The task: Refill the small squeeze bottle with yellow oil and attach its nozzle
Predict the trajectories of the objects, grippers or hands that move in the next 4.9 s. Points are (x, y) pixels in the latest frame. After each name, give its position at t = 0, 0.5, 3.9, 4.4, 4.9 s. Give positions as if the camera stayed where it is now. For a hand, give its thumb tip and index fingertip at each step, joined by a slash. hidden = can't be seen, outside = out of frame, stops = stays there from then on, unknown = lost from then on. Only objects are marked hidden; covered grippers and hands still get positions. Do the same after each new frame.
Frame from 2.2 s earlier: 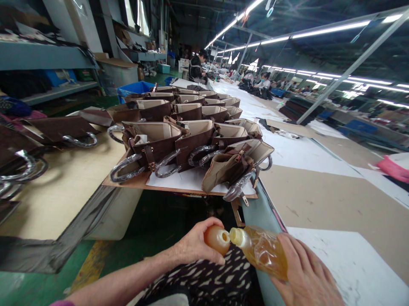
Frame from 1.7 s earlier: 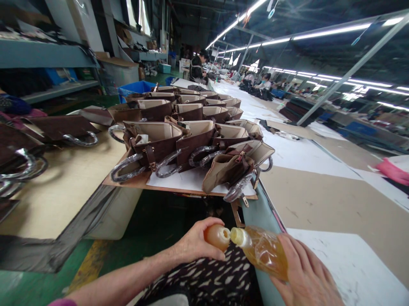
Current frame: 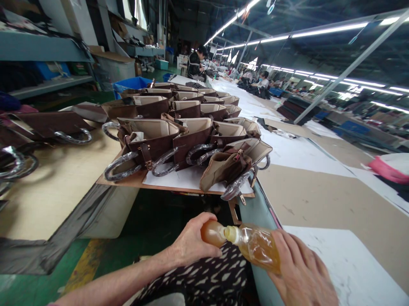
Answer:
small squeeze bottle: (213, 233) (214, 231) hidden hidden outside
large clear bottle of yellow oil: (257, 246) (258, 247) outside stops
right hand: (277, 254)/(272, 236) (280, 256)/(272, 236) outside outside outside

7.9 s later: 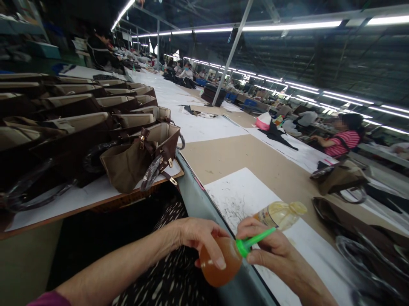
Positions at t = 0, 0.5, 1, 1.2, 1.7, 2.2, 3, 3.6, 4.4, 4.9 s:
small squeeze bottle: (220, 260) (219, 259) (221, 259) (221, 257) (217, 243) (218, 238) (217, 231) (218, 220) (222, 243) (220, 248)
green nozzle cap: (249, 243) (248, 240) (253, 241) (253, 239) (246, 226) (244, 222) (243, 216) (239, 212) (246, 226) (248, 233)
left hand: (218, 272)/(235, 260) (212, 251)/(234, 264) (217, 247)/(242, 273) (216, 246)/(242, 276) (219, 241)/(230, 240) (223, 241)/(231, 234) (226, 239)/(231, 226) (224, 234)/(222, 211) (231, 256)/(237, 234) (230, 263)/(237, 241)
right hand: (248, 255)/(239, 244) (246, 257)/(238, 238) (252, 257)/(242, 241) (253, 260)/(243, 243) (241, 239)/(236, 227) (239, 232)/(238, 219) (235, 226)/(236, 216) (228, 213)/(231, 213) (241, 238)/(238, 235) (245, 243)/(237, 230)

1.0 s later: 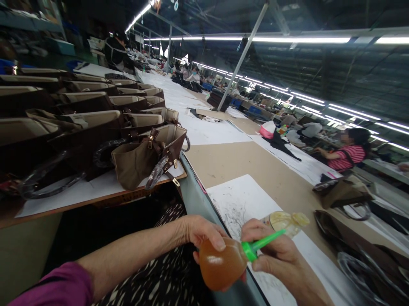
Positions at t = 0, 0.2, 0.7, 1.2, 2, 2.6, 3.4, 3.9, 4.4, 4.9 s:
small squeeze bottle: (222, 263) (223, 261) (219, 246) (220, 242) (219, 235) (220, 224) (223, 247) (222, 251) (224, 232) (226, 254)
green nozzle cap: (256, 247) (256, 245) (249, 232) (247, 228) (246, 222) (242, 217) (248, 232) (250, 239) (246, 224) (249, 235)
left hand: (220, 250)/(242, 279) (219, 249)/(243, 282) (222, 244)/(232, 245) (225, 245)/(233, 239) (229, 243)/(233, 231) (225, 238)/(224, 216) (232, 260)/(238, 239) (231, 267)/(239, 247) (232, 248)/(230, 222) (233, 263)/(242, 249)
right hand: (255, 262)/(245, 246) (255, 265)/(245, 248) (243, 244)/(239, 232) (242, 237)/(241, 224) (237, 231)/(238, 221) (231, 217)/(233, 218) (244, 243)/(240, 240) (247, 249)/(239, 235) (238, 226)/(240, 238) (252, 250)/(247, 232)

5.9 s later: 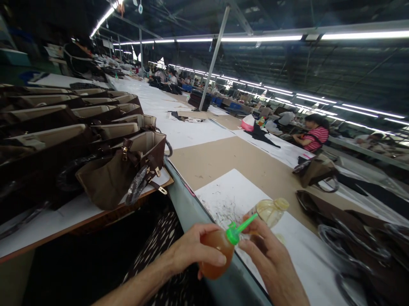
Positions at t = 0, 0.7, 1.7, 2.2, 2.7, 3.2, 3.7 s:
small squeeze bottle: (215, 253) (219, 241) (219, 269) (219, 246) (218, 281) (221, 259) (220, 254)
green nozzle cap: (237, 231) (243, 233) (241, 249) (242, 239) (242, 259) (243, 251) (241, 249)
left hand: (225, 263)/(230, 242) (222, 256)/(222, 228) (227, 285)/(234, 259) (223, 261)/(224, 234) (218, 277)/(233, 267) (233, 286)/(230, 256) (235, 287)/(225, 237)
right hand: (238, 238)/(237, 230) (233, 235)/(232, 236) (232, 255)/(228, 250) (233, 232)/(231, 240) (240, 266)/(235, 257) (239, 258)/(238, 251) (231, 253)/(231, 241)

